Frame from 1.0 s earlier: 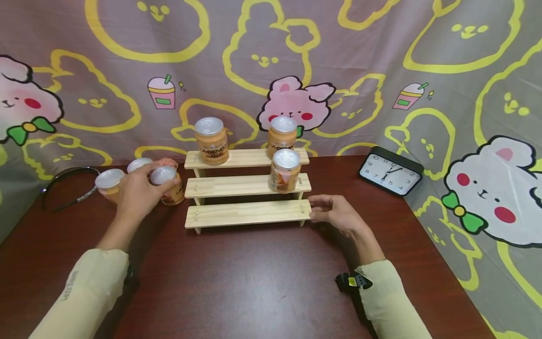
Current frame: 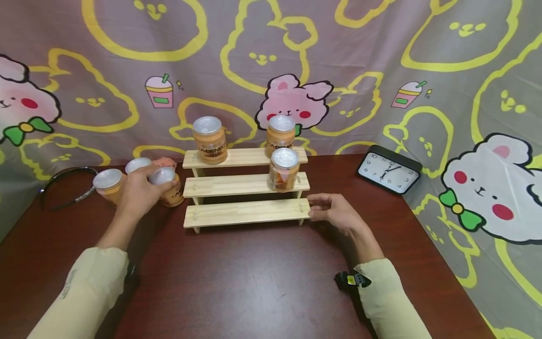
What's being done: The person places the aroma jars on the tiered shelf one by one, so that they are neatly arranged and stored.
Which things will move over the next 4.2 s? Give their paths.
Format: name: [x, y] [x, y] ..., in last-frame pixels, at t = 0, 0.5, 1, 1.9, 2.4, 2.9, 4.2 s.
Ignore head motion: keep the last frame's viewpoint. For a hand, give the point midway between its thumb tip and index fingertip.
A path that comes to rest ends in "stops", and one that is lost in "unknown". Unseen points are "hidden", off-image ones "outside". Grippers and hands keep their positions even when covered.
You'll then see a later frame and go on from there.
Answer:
orange aroma jar with silver lid: [167, 186] [162, 185] [161, 181] [171, 177] [185, 176] [198, 174] [211, 174]
left hand: [168, 174] [160, 171] [158, 167] [170, 162] [187, 161] [201, 161] [210, 163]

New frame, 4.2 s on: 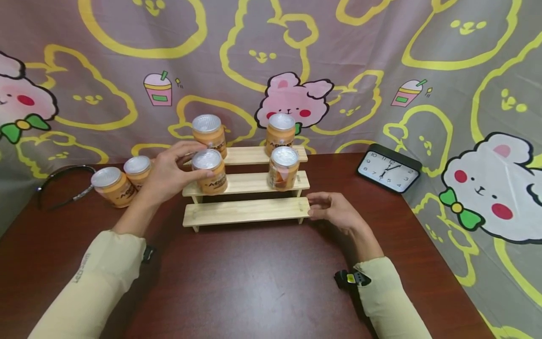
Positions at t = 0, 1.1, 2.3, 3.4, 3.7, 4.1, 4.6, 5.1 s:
left hand: [209, 161] [197, 161] [139, 168] [103, 168] [111, 168] [105, 172] [107, 175] [110, 177]

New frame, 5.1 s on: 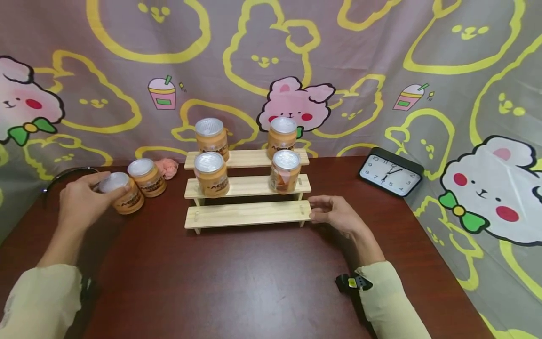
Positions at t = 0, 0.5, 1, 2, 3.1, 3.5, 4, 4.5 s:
orange aroma jar with silver lid: [122, 193] [128, 193] [137, 197] [161, 204] [191, 208] [201, 210] [212, 209] [222, 207]
left hand: [114, 179] [121, 181] [132, 185] [160, 192] [189, 201] [201, 203] [211, 202] [222, 201]

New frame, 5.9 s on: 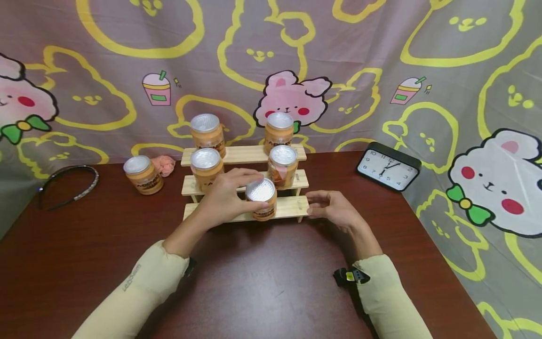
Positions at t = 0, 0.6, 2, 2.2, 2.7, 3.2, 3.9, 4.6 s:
orange aroma jar with silver lid: [262, 199] [276, 201] [284, 202] stops
left hand: [265, 193] [280, 196] [284, 197] [279, 196] [261, 195] [243, 198] [211, 194] [181, 184]

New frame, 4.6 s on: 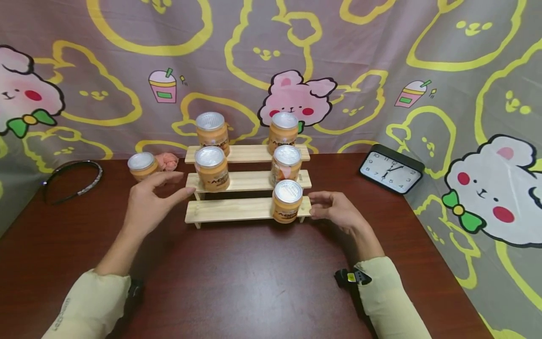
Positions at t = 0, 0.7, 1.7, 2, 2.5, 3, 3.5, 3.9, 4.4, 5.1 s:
orange aroma jar with silver lid: [145, 169] [145, 169] [148, 172] [148, 172] [148, 172] [145, 173] [144, 176] [147, 178] [153, 185] [163, 194]
left hand: [185, 182] [145, 166] [139, 160] [142, 159] [141, 159] [137, 160] [138, 163] [141, 165] [148, 171] [159, 178]

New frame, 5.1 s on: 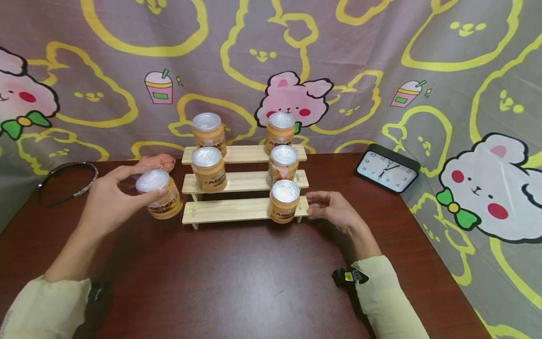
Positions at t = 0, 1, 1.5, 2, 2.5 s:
orange aroma jar with silver lid: [160, 195] [188, 200] [199, 203] [208, 206] [211, 206]
left hand: [155, 179] [188, 189] [198, 193] [209, 197] [212, 197]

